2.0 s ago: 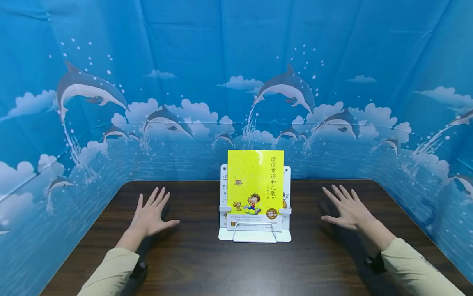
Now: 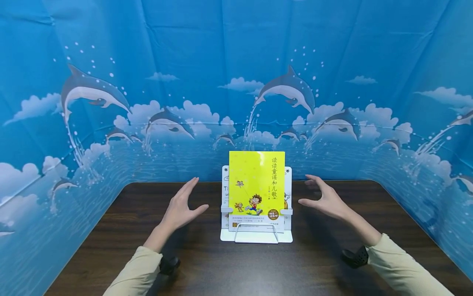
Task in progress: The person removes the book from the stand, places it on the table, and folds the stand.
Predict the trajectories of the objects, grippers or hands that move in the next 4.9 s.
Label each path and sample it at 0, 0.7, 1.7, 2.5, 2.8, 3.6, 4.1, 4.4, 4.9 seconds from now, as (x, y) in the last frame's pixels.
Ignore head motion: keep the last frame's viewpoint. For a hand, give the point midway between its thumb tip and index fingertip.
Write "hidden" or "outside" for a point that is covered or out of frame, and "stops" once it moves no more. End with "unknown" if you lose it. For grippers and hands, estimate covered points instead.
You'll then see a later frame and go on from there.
yellow children's book: (257, 190) (257, 190) (257, 190) (257, 191) (257, 190) (257, 190) (257, 180) (258, 177) (258, 168)
left hand: (198, 192) (215, 190) (225, 188) (225, 191) (225, 191) (224, 191) (224, 179) (223, 176) (223, 168)
right hand: (298, 188) (282, 192) (278, 193) (277, 193) (277, 193) (277, 192) (278, 182) (278, 179) (280, 171)

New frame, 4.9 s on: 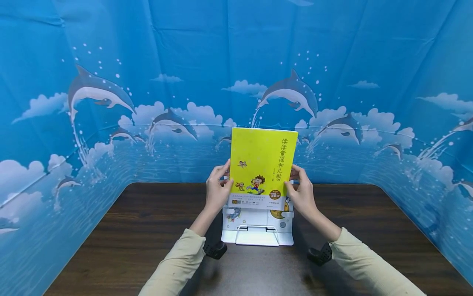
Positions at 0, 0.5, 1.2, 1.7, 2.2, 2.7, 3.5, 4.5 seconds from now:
yellow children's book: (261, 170) (266, 166) (283, 177) (299, 191) (314, 208) (324, 220) (336, 231) (340, 239)
left hand: (226, 169) (229, 166) (247, 177) (263, 190) (278, 206) (289, 218) (302, 227) (308, 238)
right hand: (282, 173) (288, 170) (307, 177) (323, 189) (337, 204) (347, 218) (358, 228) (360, 236)

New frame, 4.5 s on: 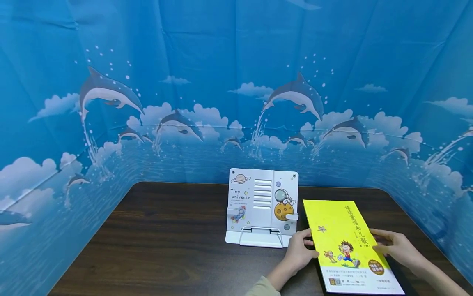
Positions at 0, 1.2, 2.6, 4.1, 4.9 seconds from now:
left hand: (312, 241) (312, 248) (309, 239) (219, 199) (224, 202)
right hand: (366, 240) (363, 245) (353, 226) (290, 204) (288, 207)

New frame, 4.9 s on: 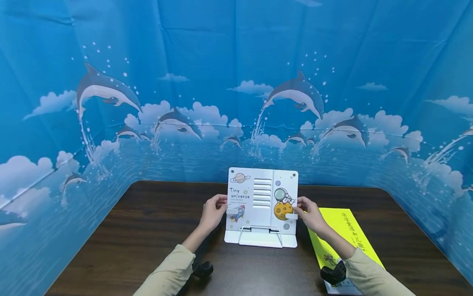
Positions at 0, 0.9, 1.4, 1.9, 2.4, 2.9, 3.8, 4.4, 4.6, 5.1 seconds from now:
white folding book stand: (262, 207) (258, 208) (256, 210) (255, 212) stops
left hand: (223, 201) (220, 207) (219, 214) (220, 221) (219, 218) (214, 186) (216, 191) (215, 194) (216, 196) (221, 203)
right hand: (288, 206) (285, 202) (281, 198) (277, 193) (278, 193) (275, 220) (264, 227) (263, 224) (263, 224) (264, 221)

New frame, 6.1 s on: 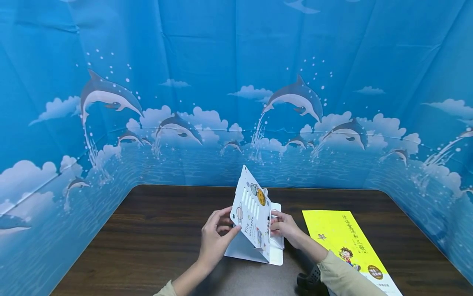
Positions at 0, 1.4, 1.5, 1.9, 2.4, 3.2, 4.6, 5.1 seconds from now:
white folding book stand: (253, 215) (256, 214) (257, 214) (256, 215) (256, 214) (256, 214) (263, 217) (264, 217)
left hand: (232, 218) (241, 218) (241, 217) (239, 217) (219, 215) (230, 230) (235, 231) (236, 232)
right hand: (264, 220) (266, 218) (266, 218) (266, 213) (257, 219) (248, 222) (263, 219) (264, 219)

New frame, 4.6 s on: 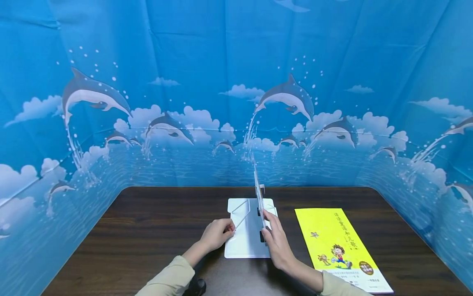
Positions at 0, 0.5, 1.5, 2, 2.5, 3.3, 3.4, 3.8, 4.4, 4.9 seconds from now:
white folding book stand: (256, 217) (257, 217) (256, 216) (252, 213) (247, 214) (243, 216) (242, 217) (239, 221) (239, 225) (239, 225)
left hand: (228, 232) (229, 233) (228, 228) (227, 209) (225, 211) (217, 219) (214, 221) (206, 231) (203, 241) (202, 244)
right hand: (256, 219) (257, 219) (255, 220) (247, 222) (239, 225) (239, 229) (241, 231) (250, 242) (254, 245) (254, 246)

